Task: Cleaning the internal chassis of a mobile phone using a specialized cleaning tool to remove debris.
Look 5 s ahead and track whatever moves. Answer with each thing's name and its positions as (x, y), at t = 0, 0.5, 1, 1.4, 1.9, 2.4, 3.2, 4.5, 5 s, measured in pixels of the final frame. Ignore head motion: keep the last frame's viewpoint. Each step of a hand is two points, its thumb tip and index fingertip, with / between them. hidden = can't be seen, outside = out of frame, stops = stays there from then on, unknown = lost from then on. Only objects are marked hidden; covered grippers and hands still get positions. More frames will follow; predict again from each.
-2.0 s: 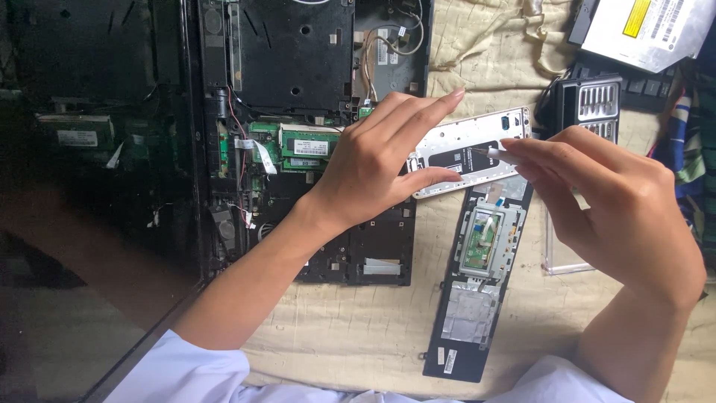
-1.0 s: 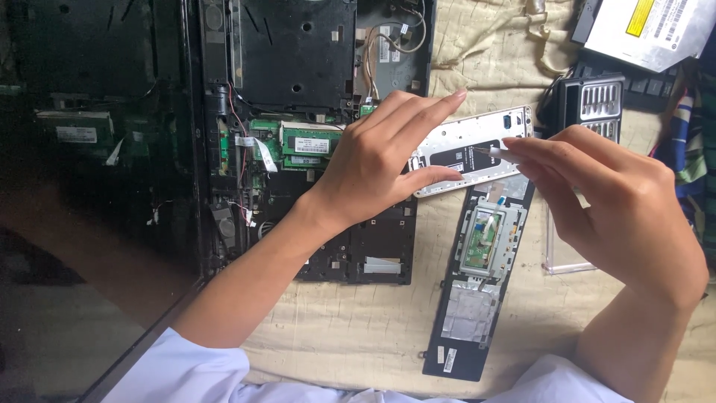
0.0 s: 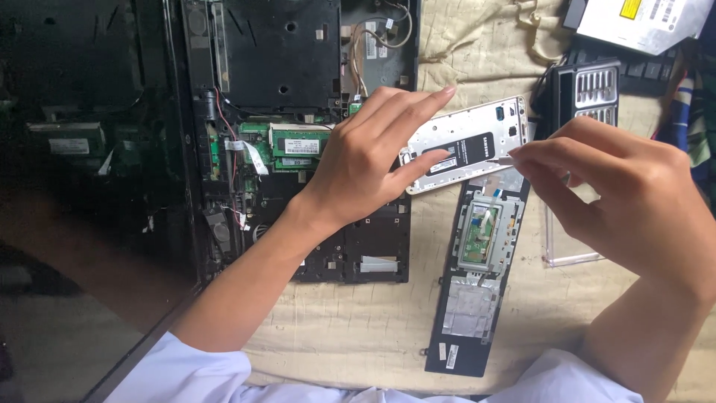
thin white-handled cleaning tool: (510, 161) (545, 154) (528, 162) (508, 130) (492, 114) (488, 114) (489, 114) (470, 117) (469, 114)
left hand: (441, 152)/(449, 89) (444, 142)/(461, 102) (443, 143)/(461, 115) (441, 152)/(445, 111) (441, 160)/(443, 117) (440, 158)/(442, 117) (436, 161)/(441, 116) (432, 162)/(433, 117) (430, 161)/(432, 117)
right hand: (532, 165)/(523, 161) (569, 160)/(570, 158) (544, 168)/(546, 168) (507, 140)/(508, 127) (498, 130)/(495, 118) (496, 128)/(494, 116) (483, 118)/(488, 91) (480, 114)/(471, 98) (482, 119)/(472, 105)

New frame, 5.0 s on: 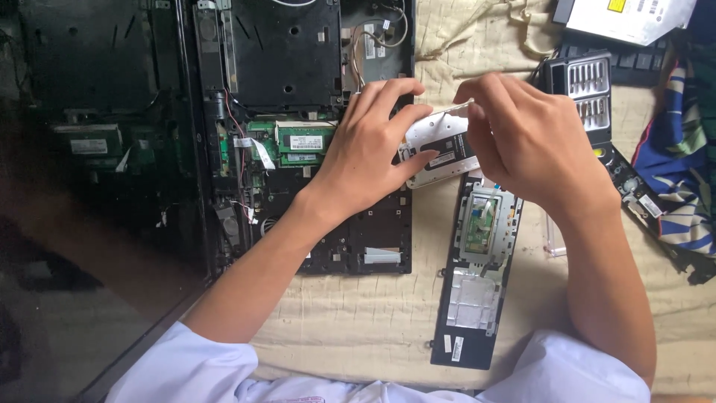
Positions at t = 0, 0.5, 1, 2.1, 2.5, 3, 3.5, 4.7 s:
thin white-handled cleaning tool: (464, 106) (468, 102) (461, 107) (458, 108) (455, 108) (455, 110) (463, 112) (451, 115)
right hand: (477, 111)/(466, 97) (474, 105)/(470, 97) (468, 113)/(467, 103) (467, 110)/(457, 89) (465, 94)/(457, 80) (464, 110)/(456, 96) (457, 109)/(464, 102) (468, 124)/(459, 113)

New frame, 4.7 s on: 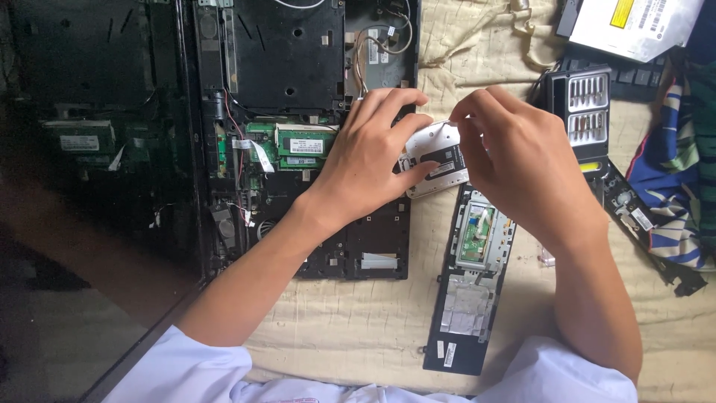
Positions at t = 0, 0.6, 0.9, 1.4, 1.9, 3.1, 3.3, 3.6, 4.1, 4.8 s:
thin white-handled cleaning tool: (454, 122) (463, 117) (462, 118) (466, 115) (462, 119) (471, 120) stops
right hand: (471, 132)/(462, 120) (465, 114)/(460, 100) (472, 129)/(463, 112) (469, 124)/(463, 108) (471, 134)/(465, 113) (470, 131)/(463, 107) stops

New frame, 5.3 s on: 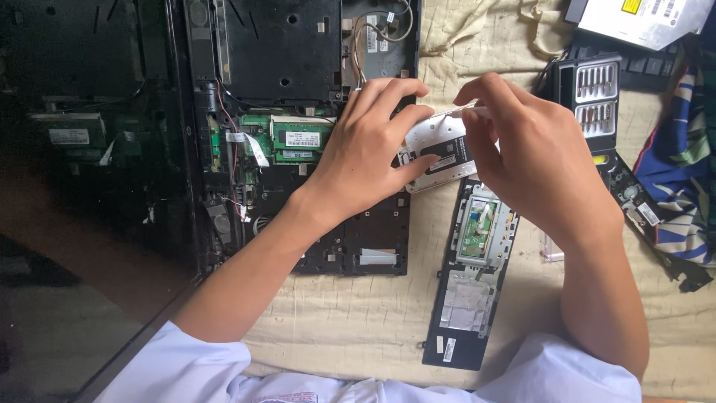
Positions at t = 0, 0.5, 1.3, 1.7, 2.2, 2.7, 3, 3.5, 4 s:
right hand: (473, 119)/(466, 99) (474, 121)/(468, 100) (476, 120)/(470, 97) (474, 120)/(468, 100) (476, 121)/(470, 101) (470, 115)/(473, 89) (468, 102)/(476, 92) (474, 121)/(469, 104) (464, 101)/(464, 94)

